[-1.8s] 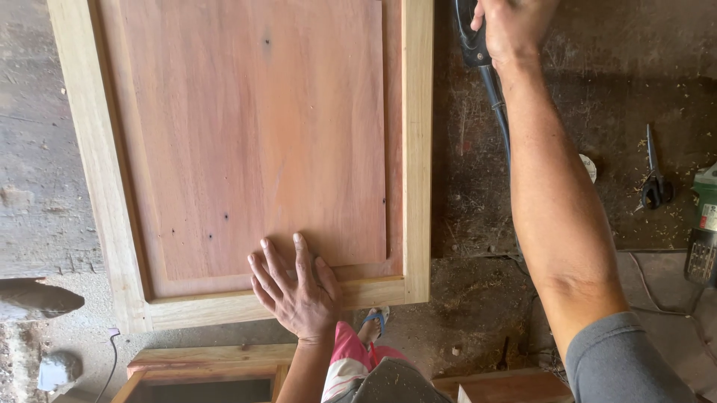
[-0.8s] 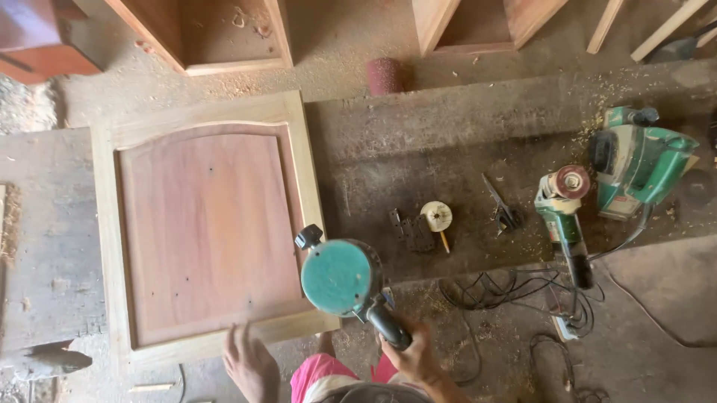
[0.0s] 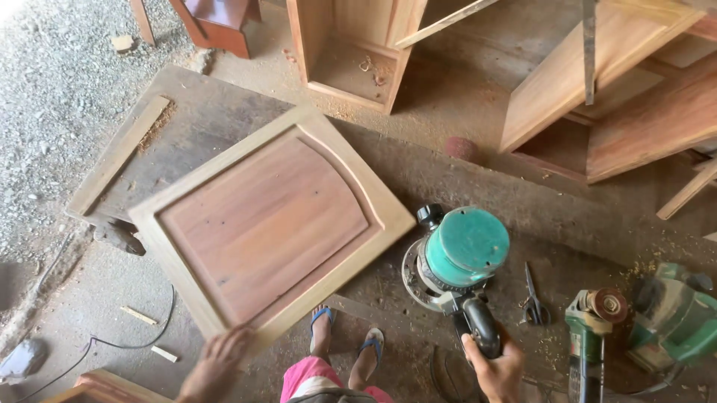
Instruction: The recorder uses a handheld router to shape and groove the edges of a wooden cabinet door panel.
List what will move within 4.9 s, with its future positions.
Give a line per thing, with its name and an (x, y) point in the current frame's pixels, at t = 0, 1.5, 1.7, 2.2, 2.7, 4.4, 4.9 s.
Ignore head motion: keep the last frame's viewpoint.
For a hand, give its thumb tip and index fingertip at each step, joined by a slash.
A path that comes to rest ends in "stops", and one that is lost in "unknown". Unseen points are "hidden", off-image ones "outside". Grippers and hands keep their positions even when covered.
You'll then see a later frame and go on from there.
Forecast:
teal handheld router with black handle: (457, 263) (418, 164) (418, 157) (402, 193) (409, 227) (427, 259) (429, 256)
wooden cabinet door panel: (267, 226) (439, 170) (439, 170) (286, 185) (255, 228) hidden hidden
left hand: (236, 371)/(246, 340) (452, 227)/(468, 217) (450, 223)/(467, 216) (338, 308)/(327, 260) (347, 275)/(338, 244) unknown
right hand: (467, 336)/(474, 326) (431, 231)/(436, 217) (426, 231)/(441, 209) (422, 256)/(437, 223) (428, 267)/(433, 253) (440, 298)/(457, 280) (439, 289)/(456, 271)

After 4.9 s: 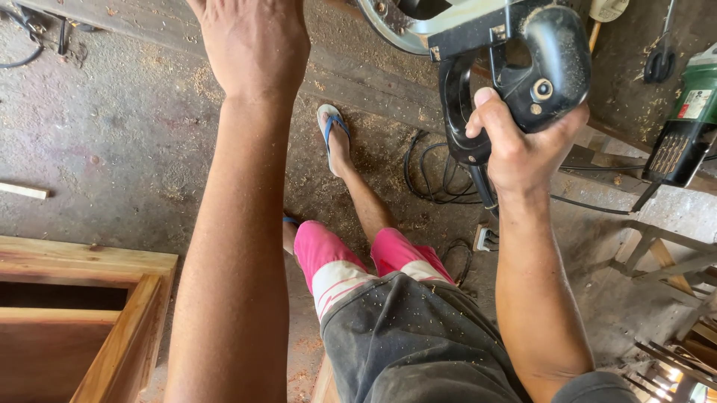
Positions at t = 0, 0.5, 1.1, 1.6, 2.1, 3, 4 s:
teal handheld router with black handle: (482, 22) (487, 3) outside outside outside outside outside
right hand: (490, 95)/(531, 58) (493, 68)/(511, 49) (490, 13)/outside outside outside outside outside

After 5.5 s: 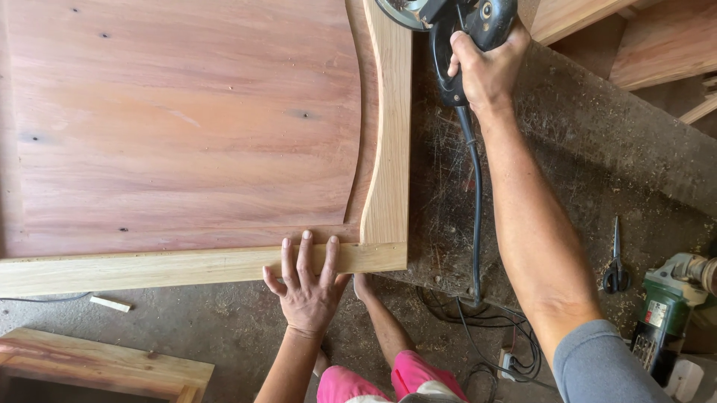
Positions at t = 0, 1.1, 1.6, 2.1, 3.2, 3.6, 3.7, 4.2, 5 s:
teal handheld router with black handle: (448, 17) (454, 214) (444, 264) (443, 256) (414, 147) (416, 216) (422, 204) (437, 75) (431, 78)
wooden cabinet door panel: (188, 123) (188, 123) (188, 123) (188, 123) (145, 157) (176, 119) (180, 121) (189, 148) (189, 143)
left hand: (354, 271)/(333, 239) (345, 269)/(321, 228) unknown
right hand: (458, 33)/(469, 22) (437, 307)/(444, 291) (457, 328)/(489, 306) (452, 316)/(480, 296) (422, 236)/(457, 193) (436, 289)/(460, 251) (439, 277)/(466, 237) (440, 164)/(448, 150) (446, 61)/(474, 46)

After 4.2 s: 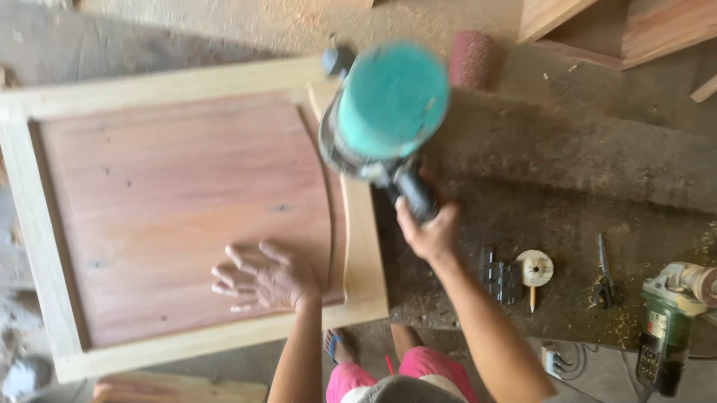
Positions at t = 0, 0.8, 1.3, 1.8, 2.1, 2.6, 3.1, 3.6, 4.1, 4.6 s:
teal handheld router with black handle: (381, 118) (381, 116) (383, 111) (375, 105) (387, 105) (383, 199) (439, 280) (469, 223) (355, 229) (275, 210)
wooden cabinet door panel: (190, 222) (182, 225) (182, 225) (182, 225) (182, 225) (182, 225) (183, 247) (152, 323) (189, 304) (110, 270)
left hand: (262, 241)/(225, 251) (251, 235)/(211, 243) (252, 235)/(213, 241) (254, 235)/(215, 243) (256, 235)/(217, 243) (255, 247)/(217, 255) (301, 244)/(279, 228) (313, 338)/(296, 306) outside/(273, 383) (139, 361)/(140, 333)
right hand: (400, 202)/(408, 184) (389, 100)/(415, 79) (390, 85)/(404, 69) (383, 75)/(384, 72) (386, 100)/(395, 94) (408, 284)/(409, 270) (482, 363)/(496, 320) (497, 320)/(518, 278) (407, 315)/(409, 278) (337, 295)/(340, 246)

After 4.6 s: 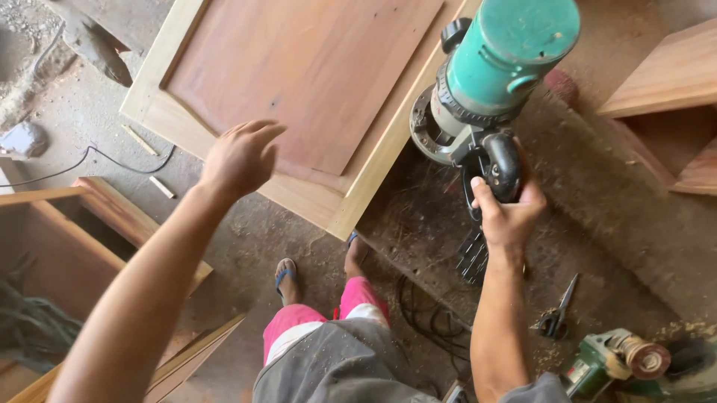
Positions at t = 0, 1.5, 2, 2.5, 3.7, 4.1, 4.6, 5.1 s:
teal handheld router with black handle: (487, 81) hidden hidden hidden (648, 248) (652, 234) (634, 184) (655, 153)
wooden cabinet door panel: (308, 62) hidden hidden hidden (535, 179) (520, 175) (423, 112) (465, 66)

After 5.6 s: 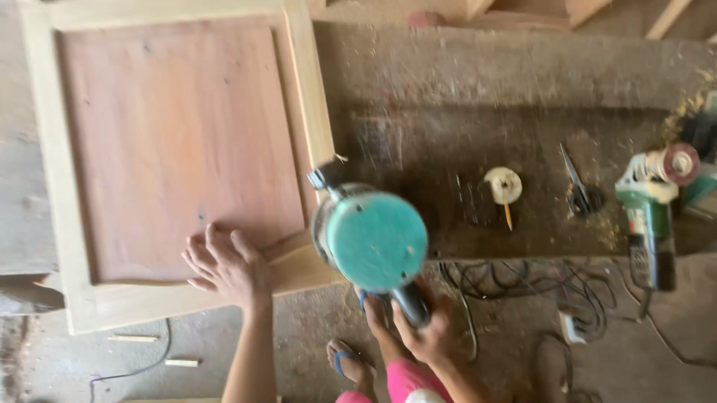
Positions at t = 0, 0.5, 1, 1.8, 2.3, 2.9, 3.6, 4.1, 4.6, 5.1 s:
teal handheld router with black handle: (370, 238) (332, 68) (300, 57) (320, 140) (319, 149) (322, 97) (312, 78) (312, 88) (313, 99) (313, 111)
wooden cabinet door panel: (179, 151) (196, 180) stops
left hand: (240, 230)/(216, 224) (239, 227)/(202, 224) (231, 223)/(195, 219) (223, 204)/(191, 198) (225, 205)/(193, 197) (226, 211)/(194, 203) (227, 210)/(198, 204) (227, 209)/(197, 201) (232, 214)/(200, 207) (234, 214)/(203, 206)
right hand: (394, 301)/(406, 274) (362, 147)/(374, 110) (330, 107)/(337, 55) (337, 168)/(344, 139) (345, 190)/(351, 147) (330, 103)/(336, 86) (313, 41)/(310, 50) unknown

